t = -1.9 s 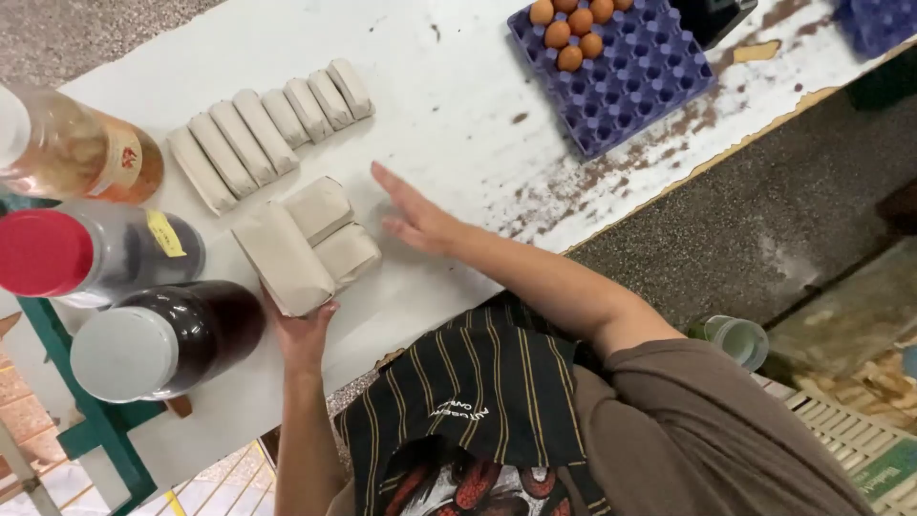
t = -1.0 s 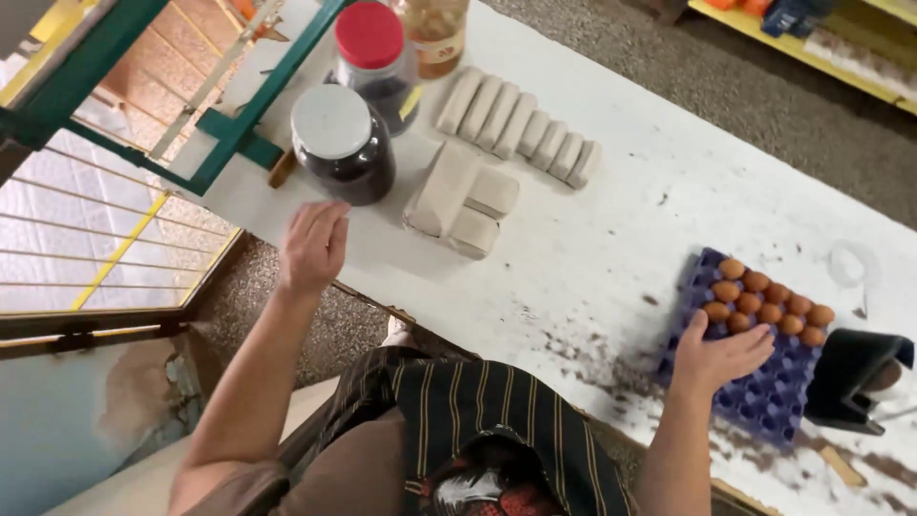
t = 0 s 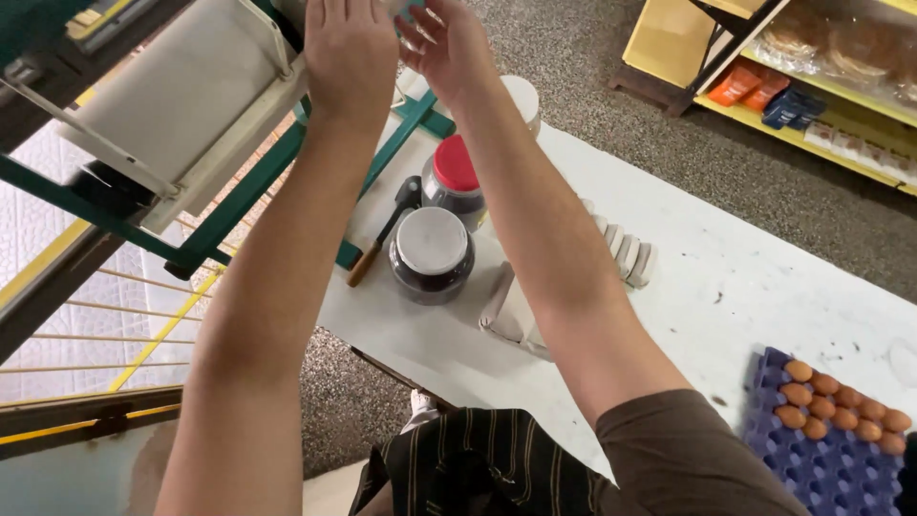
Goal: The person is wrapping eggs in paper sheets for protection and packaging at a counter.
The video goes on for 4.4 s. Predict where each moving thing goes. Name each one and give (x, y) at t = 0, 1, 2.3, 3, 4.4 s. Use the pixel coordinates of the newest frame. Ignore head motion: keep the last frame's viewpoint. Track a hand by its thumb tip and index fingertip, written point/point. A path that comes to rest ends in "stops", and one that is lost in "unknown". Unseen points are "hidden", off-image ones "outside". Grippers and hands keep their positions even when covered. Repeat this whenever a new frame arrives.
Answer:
beige paper sheet: hidden (425, 32) (485, 97) (489, 105) hidden
left hand: (365, 17)/outside (424, 99)/(418, 101) (392, 331)/(393, 347) stops
right hand: outside/(422, 2) (470, 20)/(476, 22) (570, 117)/(579, 130) (580, 113)/(591, 126) unknown

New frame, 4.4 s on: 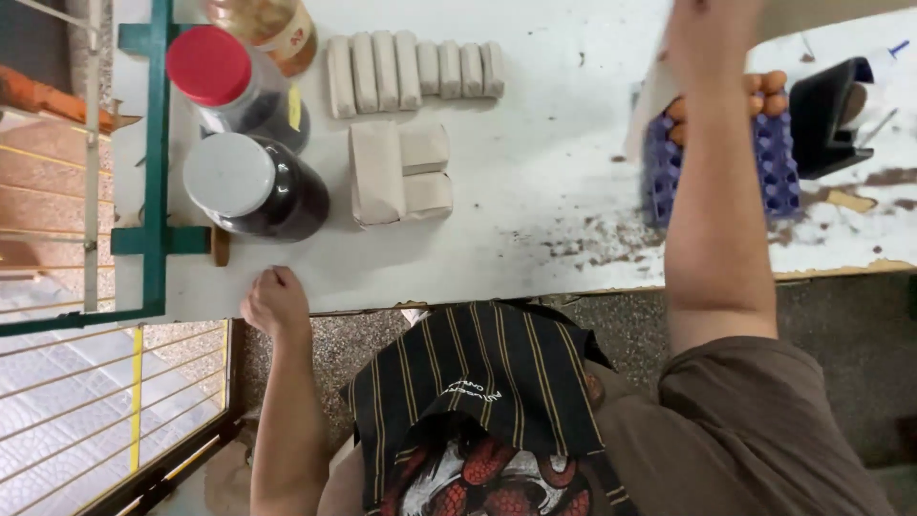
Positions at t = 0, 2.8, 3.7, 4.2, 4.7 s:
beige paper sheet: hidden outside (109, 3) (392, 11) (680, 18)

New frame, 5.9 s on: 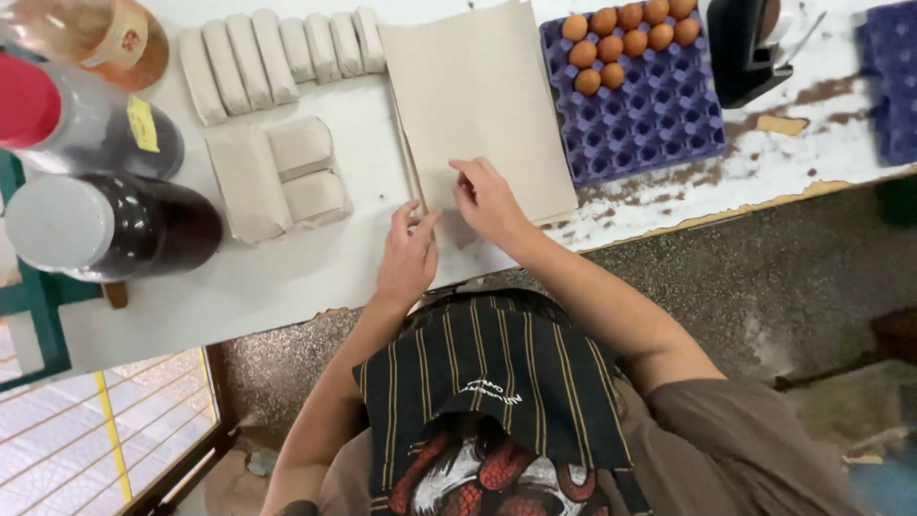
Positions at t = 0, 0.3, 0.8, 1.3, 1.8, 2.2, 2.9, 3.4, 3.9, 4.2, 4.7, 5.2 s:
beige paper sheet: (477, 112) (474, 124) (476, 120) (475, 142) stops
brown egg: (586, 82) (586, 82) (586, 82) (586, 82) (602, 107) (588, 128) (468, 227) stops
brown egg: (612, 75) (612, 75) (612, 75) (612, 75) (612, 75) (612, 75) (577, 120) (551, 154) (497, 214) stops
brown egg: (582, 54) (582, 54) (582, 54) (582, 54) (582, 54) (582, 54) (582, 54) (582, 54) (582, 54) (582, 54) (582, 54) (589, 81)
purple egg tray with eggs: (633, 92) (633, 92) (623, 91) (642, 107) (655, 109) stops
left hand: (430, 240)/(436, 211) (434, 234)/(455, 213) (456, 239)/(454, 227) (474, 232)/(473, 231) (474, 236)/(478, 226) (473, 238)/(472, 220) (476, 235)/(475, 211) (476, 227)/(475, 206) (484, 230)/(481, 212) (482, 231)/(489, 207) (482, 223)/(498, 201) (483, 225)/(488, 199)
right hand: (457, 187)/(448, 163) (516, 226)/(517, 190) (633, 153)/(665, 119) (657, 177)/(693, 135) (632, 105)/(611, 100) (589, 143)/(588, 118) (603, 114)/(625, 91) (550, 170)/(545, 149) (501, 228)/(489, 204) (501, 228)/(490, 202) (551, 125)/(550, 104) (585, 85)/(591, 69)

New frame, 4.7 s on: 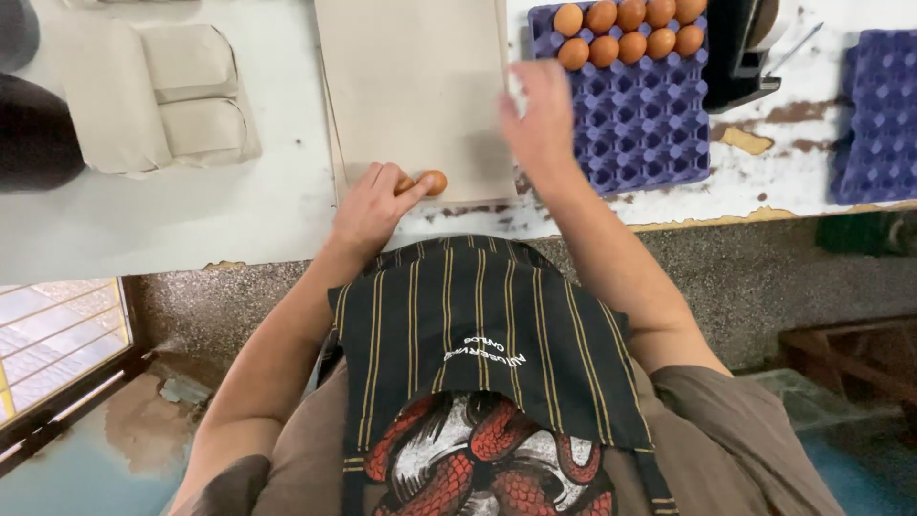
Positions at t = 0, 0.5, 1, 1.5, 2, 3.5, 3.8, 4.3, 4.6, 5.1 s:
brown egg: (573, 53) (557, 50) (459, 174) hidden hidden hidden hidden hidden hidden hidden
left hand: (414, 192)/(433, 171) (415, 194)/(424, 166) (413, 202)/(420, 178) (408, 141)/(399, 141) (410, 174)/(400, 137) (405, 160)/(388, 139) (405, 158)/(391, 140) (395, 164)/(384, 140) (375, 153)/(383, 112) (327, 146)/(325, 156)
right hand: (506, 93)/(508, 68) (552, 53)/(562, 35) (454, 187)/(449, 161) (457, 139)/(451, 124) (455, 158)/(449, 126) (478, 127)/(473, 125) (479, 118)/(471, 121) (472, 125)/(465, 119) (447, 158)/(448, 129) (449, 156)/(450, 126)

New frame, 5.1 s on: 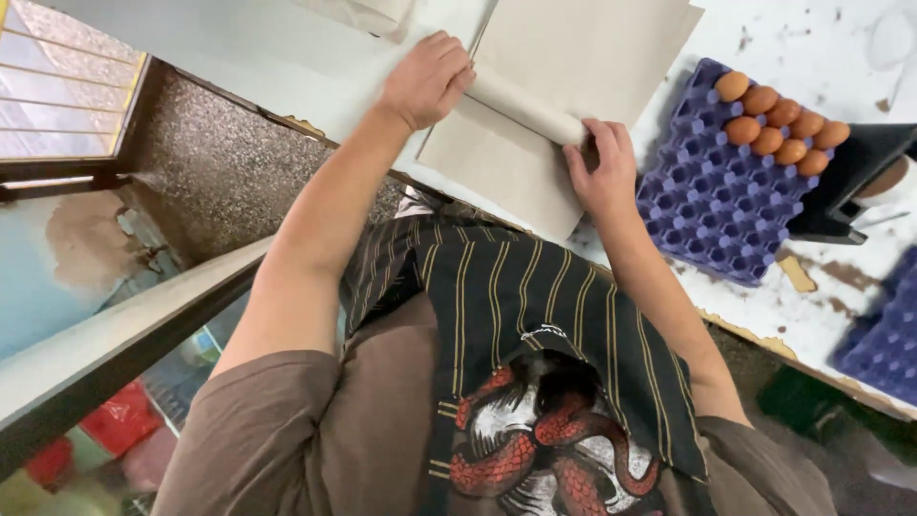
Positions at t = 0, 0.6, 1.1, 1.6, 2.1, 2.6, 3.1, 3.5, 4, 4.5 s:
beige paper sheet: (573, 69) (583, 63) (578, 40) (576, 27) (573, 31) (579, 39) (573, 33) (575, 38) (577, 48) (567, 41)
left hand: (473, 71)/(460, 80) (207, 38)/(250, 53) (129, 119)/(164, 95) (165, 116)/(185, 93) (226, 145)/(237, 130) (212, 138)/(223, 109) (241, 131)/(269, 114) (228, 151)/(246, 136) (268, 164)/(310, 174) (364, 141)/(391, 172)

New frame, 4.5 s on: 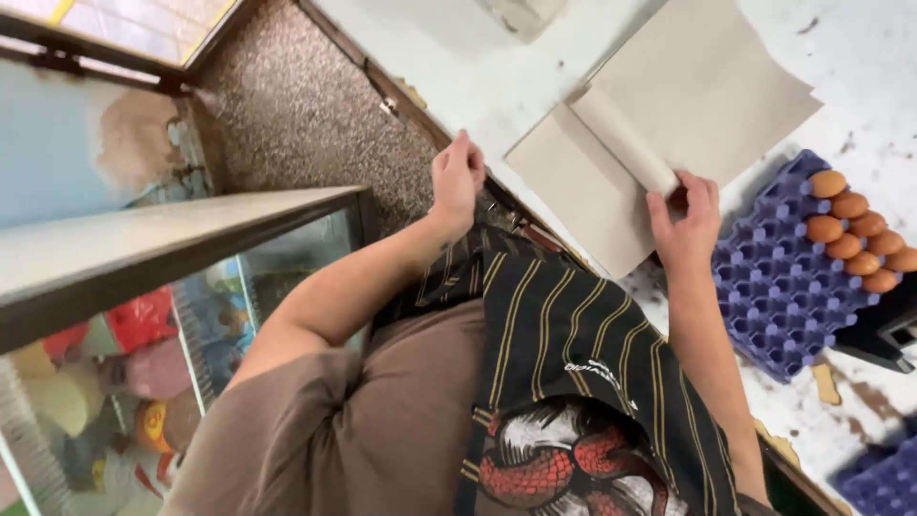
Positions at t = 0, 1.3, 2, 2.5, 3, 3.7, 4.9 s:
beige paper sheet: (688, 97) (676, 129) (665, 129) (686, 123) (695, 102) (690, 96) (679, 112)
left hand: (464, 132)/(480, 169) (609, 158)/(601, 134) (584, 119)/(596, 130) (594, 140)/(595, 139) (471, 77)/(477, 76) outside (590, 162)/(613, 131)

